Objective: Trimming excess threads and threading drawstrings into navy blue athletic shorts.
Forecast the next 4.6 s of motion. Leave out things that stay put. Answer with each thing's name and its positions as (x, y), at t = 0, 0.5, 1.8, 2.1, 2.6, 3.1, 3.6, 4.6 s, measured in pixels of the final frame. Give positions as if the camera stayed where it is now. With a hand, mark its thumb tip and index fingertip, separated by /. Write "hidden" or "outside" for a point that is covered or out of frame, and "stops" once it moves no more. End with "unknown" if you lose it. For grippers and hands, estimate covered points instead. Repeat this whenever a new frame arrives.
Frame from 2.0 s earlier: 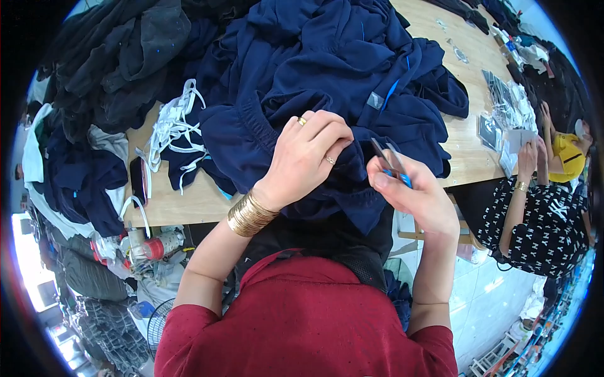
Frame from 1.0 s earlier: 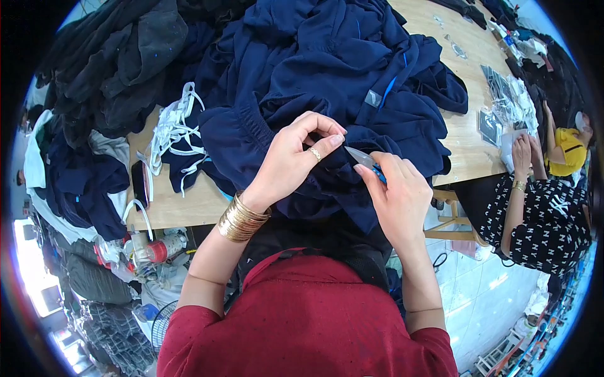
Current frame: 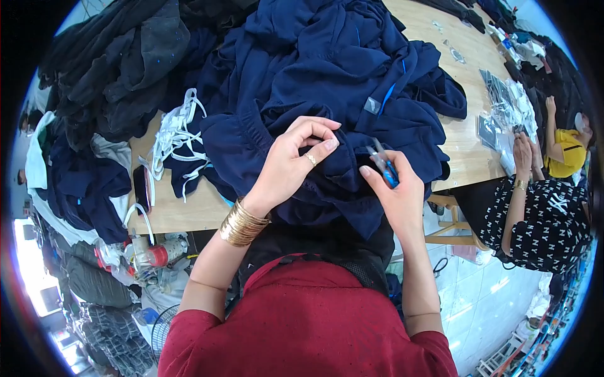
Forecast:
blue thread snips: (384, 164) (383, 174) (363, 183) (363, 182) (380, 189) (362, 123) (448, 125) (425, 153)
navy blue athletic shorts: (316, 160) (319, 162) (318, 167) (320, 166) (299, 156) (292, 146) (318, 154) (325, 156)
left hand: (333, 142)/(333, 140) (343, 165)/(340, 157) (341, 161)/(338, 160) (344, 163)/(341, 163) (204, 192)/(203, 186) (266, 121)/(252, 85) (238, 140)/(258, 128) (356, 158)/(360, 111)
right hand: (367, 167)/(380, 160) (362, 177)/(366, 176) (356, 189)/(368, 179) (354, 187)/(366, 177) (366, 188)/(379, 171) (356, 127)/(360, 117) (434, 114)/(438, 105) (398, 146)/(402, 138)

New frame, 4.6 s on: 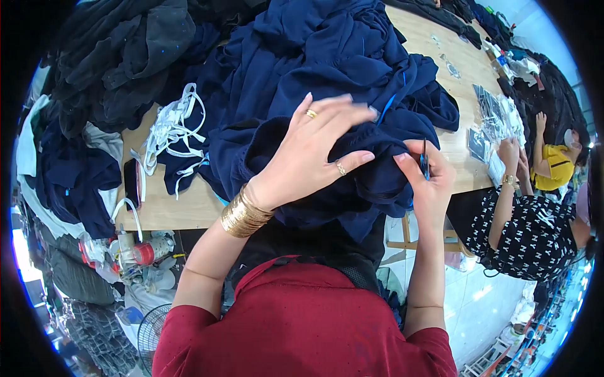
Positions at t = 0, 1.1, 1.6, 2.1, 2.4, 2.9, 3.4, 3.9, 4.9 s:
blue thread snips: (425, 162) (386, 209) (389, 200) (385, 202) (384, 203) (401, 201) (415, 178) (397, 189) (391, 179)
navy blue athletic shorts: (330, 160) (328, 170) (329, 171) (332, 171) (332, 171) (330, 175) (333, 179) (323, 173) (325, 174)
left hand: (361, 163)/(368, 120) (352, 197)/(348, 177) (354, 194)/(349, 181) (355, 195)/(351, 182) (354, 195)/(350, 184) (354, 199)/(348, 187) (327, 189)/(318, 181) (329, 187)/(327, 177) (327, 189)/(327, 175)
right hand: (400, 155)/(403, 148) (376, 202)/(383, 183) (372, 206)/(387, 186) (370, 206)/(384, 189) (370, 208)/(384, 193) (374, 199)/(384, 182) (388, 182)/(387, 181) (363, 179)/(368, 160) (369, 171)/(367, 172)

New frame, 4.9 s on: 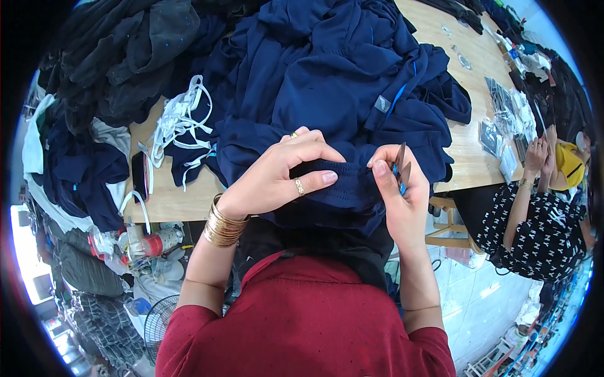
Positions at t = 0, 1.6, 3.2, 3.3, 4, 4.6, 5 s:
blue thread snips: (399, 172) (375, 186) (396, 168) (402, 167) (458, 111) (318, 221) (331, 227)
navy blue athletic shorts: (330, 165) (328, 169) (324, 170) (325, 170) (343, 154) (332, 139) (330, 135)
right hand: (376, 163)/(374, 163) (358, 192)/(374, 179) (360, 187)/(365, 180) (370, 181)/(373, 178) (443, 105)/(439, 104) (309, 213)/(316, 202) (327, 216)/(325, 205)

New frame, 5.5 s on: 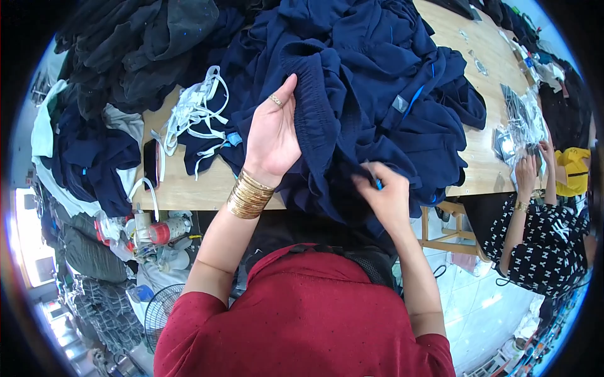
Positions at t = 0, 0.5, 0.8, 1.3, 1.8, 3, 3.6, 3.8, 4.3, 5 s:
blue thread snips: (376, 181) (480, 153) (438, 143) (436, 184) (447, 181) (492, 186) (451, 167) (452, 172) (462, 170) (433, 117)
navy blue athletic shorts: (340, 141) (354, 132) (339, 140) (336, 151) (351, 151) (374, 174) (345, 134) (340, 145) (338, 139) (320, 147)
left hand: (281, 77)/(315, 68) (243, 74)/(270, 65) (268, 89)/(256, 76) (259, 92)/(246, 72) (371, 203)/(374, 175) (310, 191)/(326, 168) (270, 147)/(279, 147) (268, 159)/(276, 158) (246, 121)/(226, 102) (214, 112)/(237, 106)
right hand: (364, 172)/(372, 160) (454, 135)/(457, 133) (415, 137)/(420, 132) (411, 177)/(413, 171) (427, 173)/(429, 181) (491, 165)/(489, 173) (435, 155)/(441, 152) (433, 164)/(439, 159) (445, 167)/(451, 156) (439, 116)/(443, 102)

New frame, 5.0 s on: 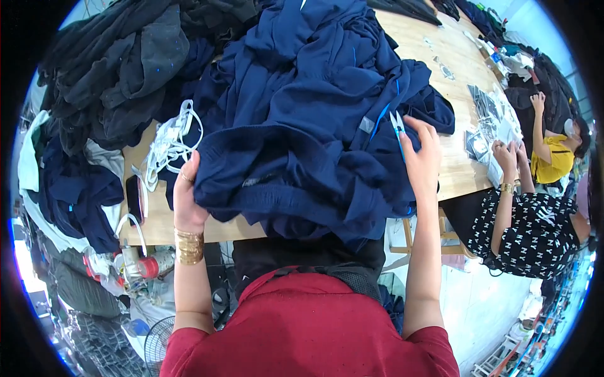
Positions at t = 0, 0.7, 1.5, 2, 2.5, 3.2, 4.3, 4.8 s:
navy blue athletic shorts: (293, 179) (328, 188) (285, 163) (379, 231) (314, 160) (281, 116) (315, 138) (310, 143)
left hand: (192, 153)/(213, 145) (279, 184)/(302, 161) (187, 134)/(203, 125) outside/(443, 358) (117, 130)/(130, 113) (198, 117)/(186, 101) (226, 237)/(195, 219) (144, 150)/(153, 134)
right hand: (406, 134)/(409, 120) (321, 191)/(312, 166) (409, 75)/(403, 49) (302, 204)/(304, 177) (457, 174)/(463, 152) (418, 69)/(422, 51) (437, 41)/(438, 35) (450, 72)/(452, 63)

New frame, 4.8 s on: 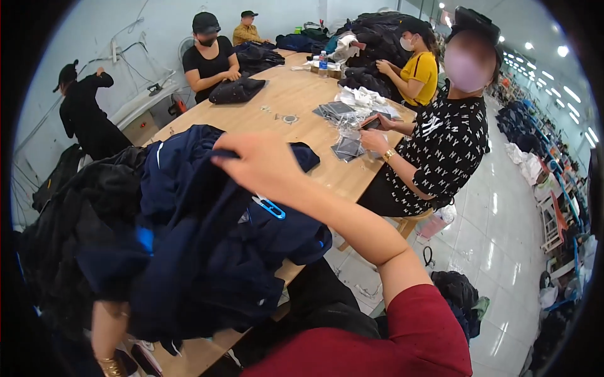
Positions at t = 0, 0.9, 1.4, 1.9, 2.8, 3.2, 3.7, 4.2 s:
navy blue athletic shorts: (184, 254) (138, 231) (169, 229) (138, 251) (197, 249) (220, 254) (219, 259) (210, 265)
right hand: (215, 160)/(217, 151) (271, 11)/(259, 16) (157, 68)/(170, 84) (179, 228)/(169, 199) (283, 174)/(284, 170) (309, 212)/(310, 211) (291, 213)/(288, 201) (250, 290)/(230, 281)

